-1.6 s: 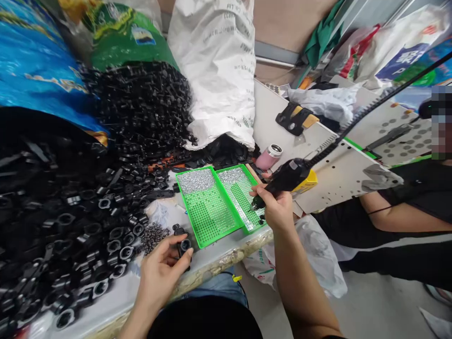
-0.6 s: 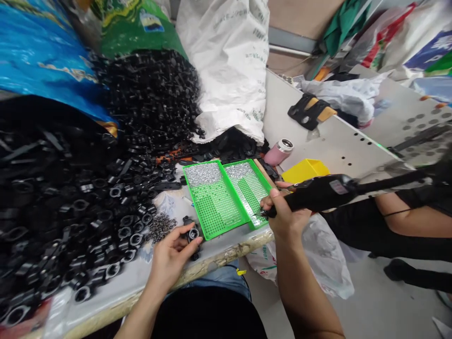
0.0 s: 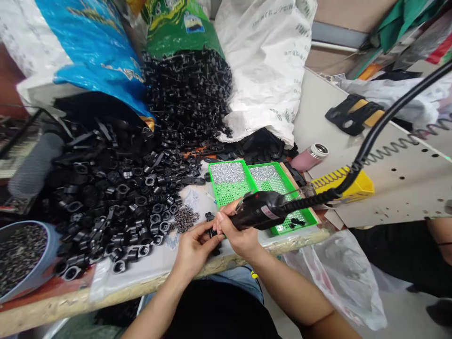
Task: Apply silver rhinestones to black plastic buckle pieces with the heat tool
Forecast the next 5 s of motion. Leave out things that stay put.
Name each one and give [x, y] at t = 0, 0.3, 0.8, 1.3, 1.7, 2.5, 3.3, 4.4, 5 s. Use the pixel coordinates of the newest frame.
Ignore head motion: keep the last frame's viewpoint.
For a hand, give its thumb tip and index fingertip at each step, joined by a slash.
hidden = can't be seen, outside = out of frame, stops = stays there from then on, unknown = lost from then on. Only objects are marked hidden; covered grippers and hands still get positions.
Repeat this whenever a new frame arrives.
black corded electric tool: [256, 211] [254, 214] [341, 179] stops
black plastic buckle arms: hidden hidden hidden hidden hidden [179, 166] [155, 208] [171, 219] [166, 216]
right hand: [216, 214]/[223, 213] [216, 215]/[222, 208] [262, 183]/[280, 168] [188, 164]/[185, 164] [198, 161]/[198, 158] [188, 161]/[191, 160] [200, 211]/[196, 216] [189, 224]/[185, 226] [204, 211]/[200, 214]

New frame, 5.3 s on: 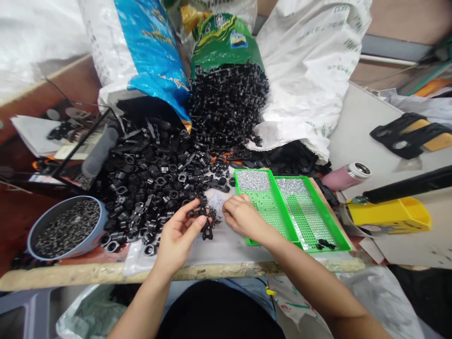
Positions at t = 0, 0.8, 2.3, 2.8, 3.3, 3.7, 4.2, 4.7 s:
black plastic buckle arms: [205, 217] [208, 215] [238, 195] [217, 212] [227, 237] [236, 209] [233, 213] [233, 219]
black oblong buckle housing: hidden hidden [190, 159] [205, 193] [212, 233] [220, 230] [220, 230] [223, 216]
left hand: [206, 216]/[200, 201] [214, 223]/[209, 207] [179, 147]/[183, 154] [210, 195]/[201, 175] [211, 228]/[218, 209] [219, 223]/[218, 213] [221, 222]/[224, 210] [225, 213]/[220, 195]
right hand: [226, 212]/[224, 215] [220, 207]/[216, 209] [238, 194]/[233, 193] [223, 217]/[210, 215] [237, 232]/[222, 237] [234, 208]/[233, 198] [229, 210]/[226, 200] [227, 212]/[228, 205]

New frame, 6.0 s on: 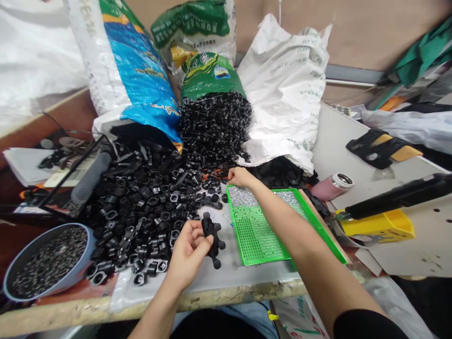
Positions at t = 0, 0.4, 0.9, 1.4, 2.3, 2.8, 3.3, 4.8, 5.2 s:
black corded electric tool: [395, 197] [395, 197] [395, 197] [395, 197] [395, 197] [395, 197] [311, 213] [277, 233] [308, 217]
black plastic buckle arms: [217, 245] [218, 238] [217, 240] [216, 241] [232, 256] [235, 266] [231, 238] hidden [226, 229]
black oblong buckle housing: [210, 235] [210, 228] [209, 227] [209, 225] [224, 248] [228, 260] [235, 252] [231, 254] [233, 243]
black plastic cover plate: [225, 175] [209, 215] [207, 219] [208, 218] [226, 244] hidden hidden hidden hidden
left hand: [216, 235]/[207, 230] [211, 225]/[202, 219] [209, 225]/[205, 216] [211, 224]/[210, 212] [220, 255]/[221, 240] [230, 264]/[230, 243] [243, 259]/[234, 241] [241, 261]/[237, 244] [234, 244]/[230, 232]
right hand: [229, 184]/[230, 181] [214, 224]/[219, 209] [210, 225]/[216, 211] [216, 225]/[216, 217] [240, 234]/[228, 230] [291, 228]/[319, 223] [271, 210]/[279, 208] [235, 236]/[244, 228] [272, 209]/[280, 207]

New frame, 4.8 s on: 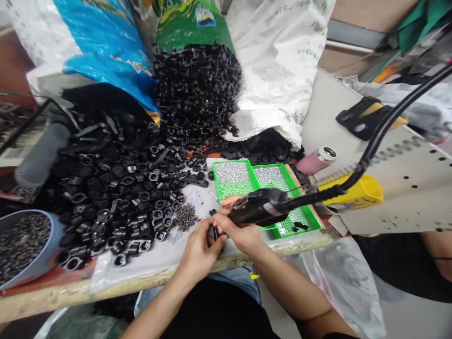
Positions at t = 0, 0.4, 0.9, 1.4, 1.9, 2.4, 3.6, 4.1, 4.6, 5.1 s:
black corded electric tool: [258, 208] [290, 190] [292, 191] [261, 206] [300, 196] [280, 184] [245, 191] [293, 189] [352, 164] [352, 164]
black oblong buckle housing: [214, 231] [216, 221] [216, 220] [215, 220] [216, 218] [216, 223] [214, 226] [212, 225] [173, 203] [176, 199]
left hand: [224, 237]/[220, 221] [217, 221]/[214, 210] [217, 223]/[214, 211] [217, 224]/[215, 210] [218, 223]/[212, 203] [220, 222]/[214, 209] [220, 224]/[216, 213] [218, 223]/[213, 210] [178, 211]/[162, 184] [179, 207]/[166, 181]
right hand: [216, 214]/[226, 205] [255, 185]/[263, 183] [255, 186]/[263, 183] [223, 210]/[231, 207] [244, 194]/[252, 187] [248, 182]/[255, 182] [209, 196]/[219, 199] [243, 188]/[252, 180] [237, 179]/[242, 167] [198, 188]/[187, 176]

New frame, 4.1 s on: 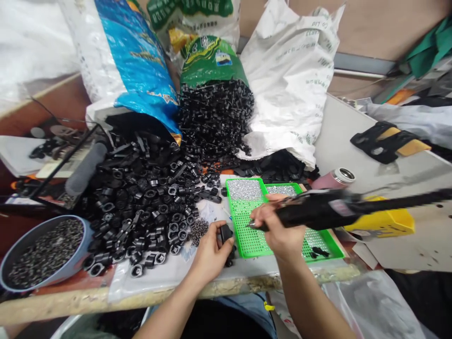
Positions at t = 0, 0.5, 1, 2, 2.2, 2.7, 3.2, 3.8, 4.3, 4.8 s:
black corded electric tool: [311, 210] [371, 189] [371, 189] [371, 189] [360, 183] [375, 228] [406, 238] [374, 245] [381, 211] [386, 199]
black oblong buckle housing: [226, 240] [192, 215] [196, 212] [223, 215] [234, 223] [261, 243] [263, 243] [261, 244] [230, 264] hidden
left hand: [232, 239]/[228, 225] [197, 224]/[182, 197] [198, 220]/[187, 194] [227, 229]/[231, 217] [240, 235]/[238, 223] [269, 254]/[264, 242] [271, 252]/[268, 241] [270, 253]/[266, 242] [233, 273]/[239, 258] unknown
right hand: [260, 205]/[269, 198] [253, 196]/[259, 185] [215, 202]/[206, 191] [236, 227]/[239, 214] [324, 187]/[357, 172] [328, 214]/[332, 215] [337, 217]/[344, 217] [295, 230]/[303, 235] [329, 206]/[345, 197] [210, 191]/[208, 192]

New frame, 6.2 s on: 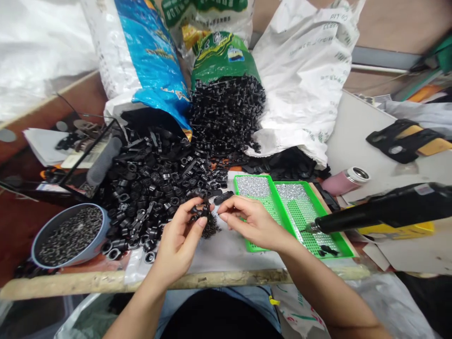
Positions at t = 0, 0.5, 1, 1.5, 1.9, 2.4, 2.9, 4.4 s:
black plastic buckle arms: [203, 210] [210, 216] [195, 211] [214, 221] [217, 224] [223, 223] [248, 205] [234, 215]
left hand: [204, 220]/[202, 201] [209, 220]/[206, 203] [198, 215]/[192, 202] [216, 228]/[215, 214] [218, 228]/[217, 214] [218, 220]/[223, 212] [218, 204]/[221, 201] [220, 224]/[225, 214]
right hand: [221, 215]/[219, 216] [225, 219]/[222, 221] [223, 223]/[220, 225] [227, 213]/[224, 214] [229, 215]/[223, 217] [227, 227]/[227, 222] [249, 203]/[246, 205] [229, 212]/[230, 204]

